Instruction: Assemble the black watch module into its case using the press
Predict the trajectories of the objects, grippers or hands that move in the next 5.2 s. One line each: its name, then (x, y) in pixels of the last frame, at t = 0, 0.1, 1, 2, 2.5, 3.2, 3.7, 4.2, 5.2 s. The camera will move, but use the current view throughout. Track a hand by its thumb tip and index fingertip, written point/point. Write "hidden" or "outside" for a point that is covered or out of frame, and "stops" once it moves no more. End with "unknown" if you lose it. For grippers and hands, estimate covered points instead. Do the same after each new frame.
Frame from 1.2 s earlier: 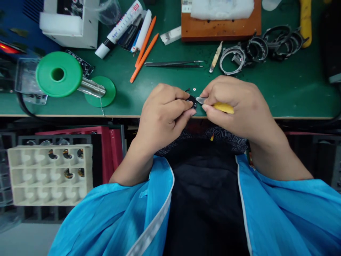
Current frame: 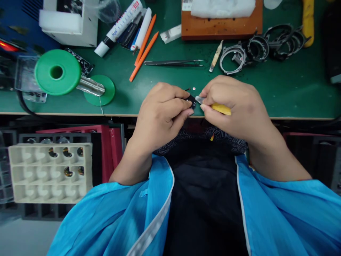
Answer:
yellow utility knife: (216, 107) (219, 108) (219, 108) (218, 109) (205, 105) (213, 107) stops
right hand: (206, 107)/(213, 113) (205, 108)/(214, 114) (206, 108)/(212, 114) (206, 109)/(209, 114) (202, 103)/(201, 114) (203, 103)/(204, 112) stops

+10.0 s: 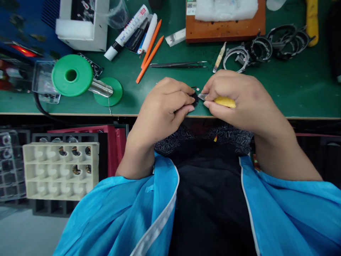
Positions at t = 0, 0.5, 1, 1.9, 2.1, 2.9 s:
black watch module: (194, 99) (195, 99) (195, 99) (189, 101) (190, 100) (198, 89)
yellow utility knife: (220, 100) (217, 99) (216, 99) (213, 91) (211, 92) (223, 90)
left hand: (195, 107)/(197, 107) (196, 108)/(197, 107) (196, 107)/(195, 106) (193, 103)/(184, 92) (196, 108)/(186, 96) (201, 95)/(197, 89)
right hand: (206, 102)/(212, 107) (205, 102)/(211, 105) (206, 102)/(210, 106) (205, 96)/(204, 91) (205, 98)/(204, 91) (210, 92)/(207, 94)

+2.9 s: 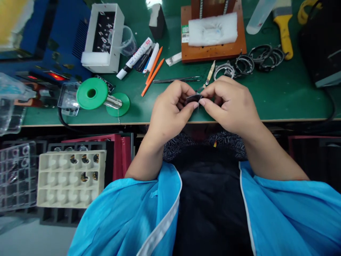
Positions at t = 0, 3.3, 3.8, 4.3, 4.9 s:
black watch module: (193, 99) (203, 113) (200, 108) (192, 105) (185, 108)
yellow utility knife: (215, 98) hidden hidden (225, 109) (212, 112)
left hand: (196, 104)/(193, 99) (202, 114)/(203, 109) (195, 113)/(199, 101) (192, 114)/(198, 109) (189, 112)/(191, 109)

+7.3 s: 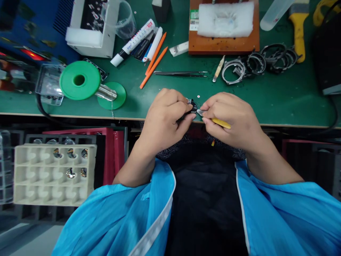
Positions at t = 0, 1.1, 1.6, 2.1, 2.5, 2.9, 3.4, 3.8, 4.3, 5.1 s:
yellow utility knife: (217, 120) (217, 119) (217, 118) (215, 116) (217, 118) (217, 117) (217, 116) (217, 115) (217, 113) (214, 111)

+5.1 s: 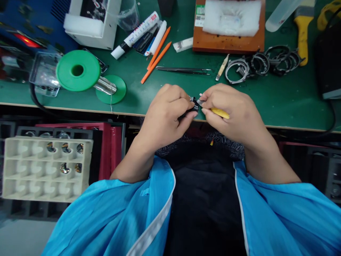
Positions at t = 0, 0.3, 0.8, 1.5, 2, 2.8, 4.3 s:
yellow utility knife: (216, 110) (219, 111) (218, 108) (218, 108) (218, 108) (222, 106) (219, 112)

